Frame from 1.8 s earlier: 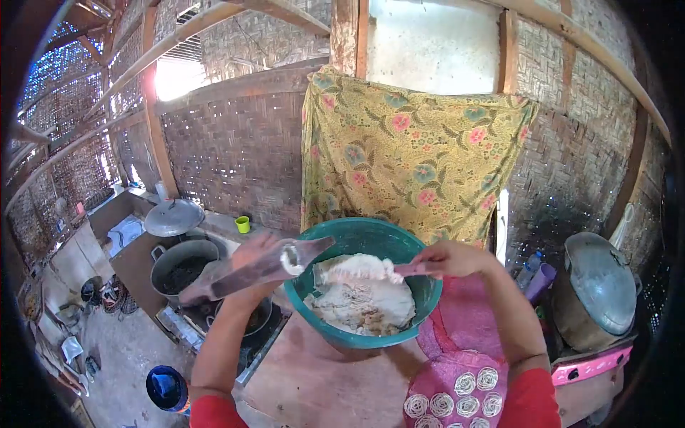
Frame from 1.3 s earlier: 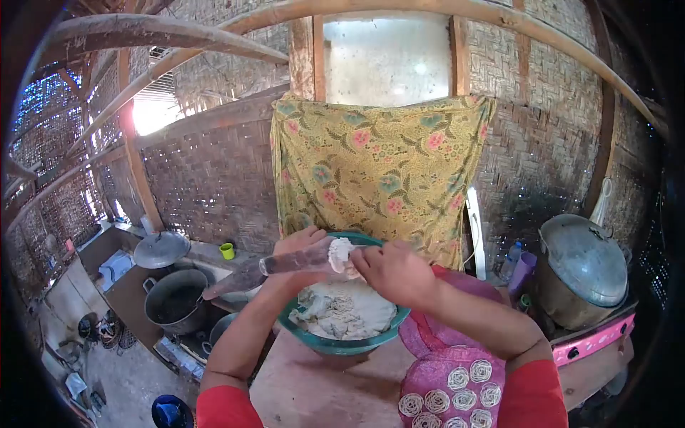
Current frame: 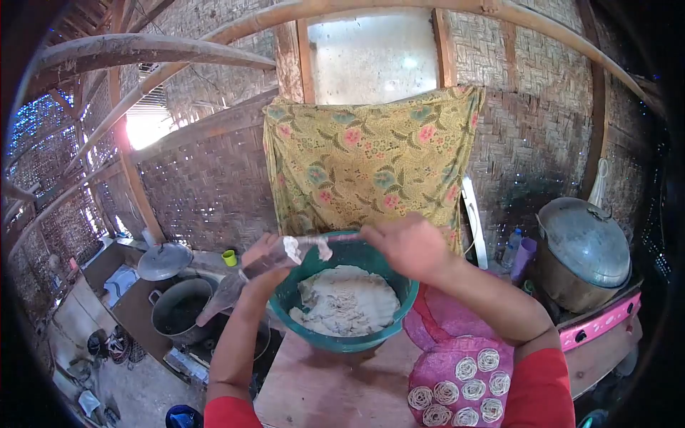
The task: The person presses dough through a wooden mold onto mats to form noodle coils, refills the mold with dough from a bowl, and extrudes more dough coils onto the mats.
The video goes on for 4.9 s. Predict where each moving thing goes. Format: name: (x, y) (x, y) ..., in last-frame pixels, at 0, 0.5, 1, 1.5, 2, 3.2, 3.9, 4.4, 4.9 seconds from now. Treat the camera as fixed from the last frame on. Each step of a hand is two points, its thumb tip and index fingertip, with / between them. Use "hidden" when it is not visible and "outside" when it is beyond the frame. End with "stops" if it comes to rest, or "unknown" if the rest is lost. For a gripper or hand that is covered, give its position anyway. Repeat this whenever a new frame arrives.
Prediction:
wooden mold with brass cylinder: (276, 255) (287, 257) (268, 240) (247, 315) (421, 399) (377, 393) (413, 408) (522, 376) (477, 371)
wooden plunger with white piston: hidden hidden hidden (351, 373) (518, 375) (391, 413) outside (552, 334) (493, 354)
pink-handled dough spatula: (334, 240) (327, 255) (326, 267) (391, 295) stops
pink mesh mat with noodle coils: (462, 385) (462, 385) (462, 385) (462, 385) (462, 385) (459, 389) (498, 377) stops
left hand: (296, 257)/(290, 245) (306, 262)/(299, 248) (282, 240)/(275, 236) (245, 314)/(253, 301) (435, 405)/(431, 388) (411, 418)/(407, 415) (440, 423)/outside (550, 352)/(527, 307) (413, 353)/(433, 342)
right hand: (386, 247)/(372, 230) (359, 265)/(347, 252) (351, 285)/(346, 281) (427, 334)/(394, 339) (525, 376)/(494, 389) (525, 385)/(522, 385) (547, 345)/(545, 337) (560, 362)/(532, 386) (513, 347)/(508, 365)

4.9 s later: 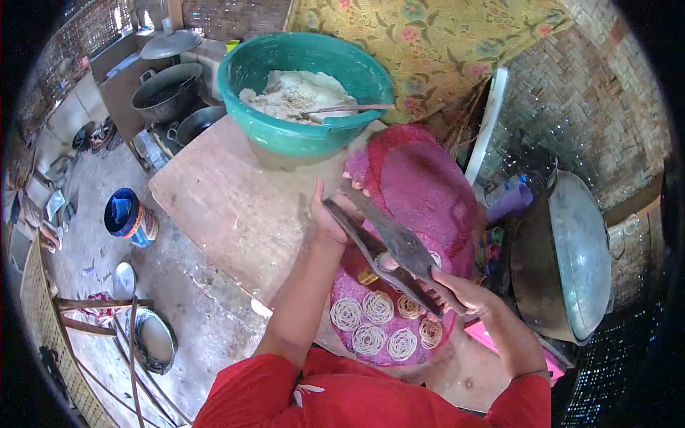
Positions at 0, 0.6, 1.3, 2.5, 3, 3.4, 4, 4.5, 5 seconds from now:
wooden mold with brass cylinder: (375, 260) (369, 249) (393, 262) (401, 225) (484, 273) (519, 323) (512, 324) (506, 326) (485, 311)
wooden plunger with white piston: (405, 248) (395, 233) (417, 243) (434, 221) (532, 282) (556, 339) (551, 344) (550, 340) (530, 325)
pink mesh mat with noodle coils: (387, 305) (387, 305) (387, 305) (387, 305) (387, 305) (404, 299) (409, 302) stops
left hand: (319, 176)/(348, 176) (305, 159)/(331, 161) (332, 159)/(345, 166) (346, 135)/(386, 140) (381, 251)/(382, 239) (393, 261)/(391, 252) (387, 257)/(387, 251) (383, 257)/(382, 251) (358, 264)/(360, 257)
right hand: (436, 269)/(416, 290) (435, 263)/(431, 293) (461, 241)/(424, 270) (458, 241)/(437, 265) (496, 330)/(472, 298) (511, 378)/(493, 339) (509, 384)/(488, 346) (505, 385)/(488, 347) (492, 379)/(474, 342)

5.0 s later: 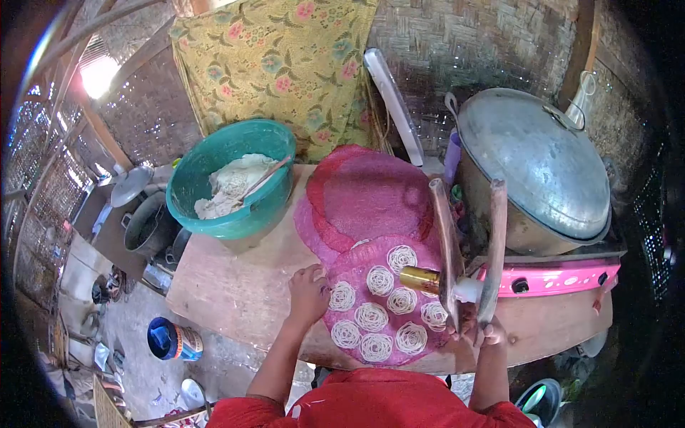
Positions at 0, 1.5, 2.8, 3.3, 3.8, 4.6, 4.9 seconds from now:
wooden mold with brass cylinder: (447, 276) (341, 244) (345, 224) (356, 220) (374, 239) (367, 225) (367, 230)
wooden plunger with white piston: (493, 267) (352, 227) (370, 214) (385, 219) (385, 221) (379, 208) (381, 216)
left hand: (327, 291)/(327, 284) (293, 184)/(295, 182) (347, 228)/(362, 236) (348, 239)/(330, 217) (343, 185)/(343, 187) (332, 167)/(334, 173) (335, 176)/(336, 182)
right hand: (491, 337)/(458, 308) (367, 249)/(388, 270) (394, 240)/(404, 259) (409, 248)/(409, 253) (405, 227)/(411, 260) (404, 220)/(413, 240) (408, 231)/(418, 249)

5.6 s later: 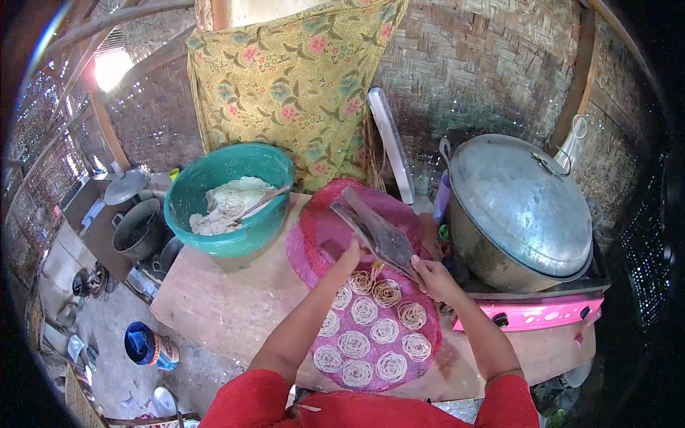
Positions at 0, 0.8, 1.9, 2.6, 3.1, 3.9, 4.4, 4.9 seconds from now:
wooden mold with brass cylinder: (367, 240) (366, 237) (491, 366) stops
wooden plunger with white piston: (391, 240) (388, 237) (481, 372) stops
pink mesh mat with noodle coils: (375, 330) (375, 330) (369, 331) (367, 330) (376, 325) (192, 297) (202, 299) (196, 297)
left hand: (365, 233)/(375, 241) (360, 271)/(351, 262) (303, 326)/(299, 323) (307, 339)/(308, 342) (306, 342)/(307, 342) (151, 263)/(151, 264) (160, 265)/(155, 255) (285, 332)/(288, 315)
right hand: (414, 258)/(418, 279) (411, 258)/(412, 278) (493, 397)/(512, 388) (429, 329)/(431, 325) (439, 310)/(442, 310) (219, 322)/(222, 322) (282, 302)/(289, 296) (343, 281)/(350, 257)

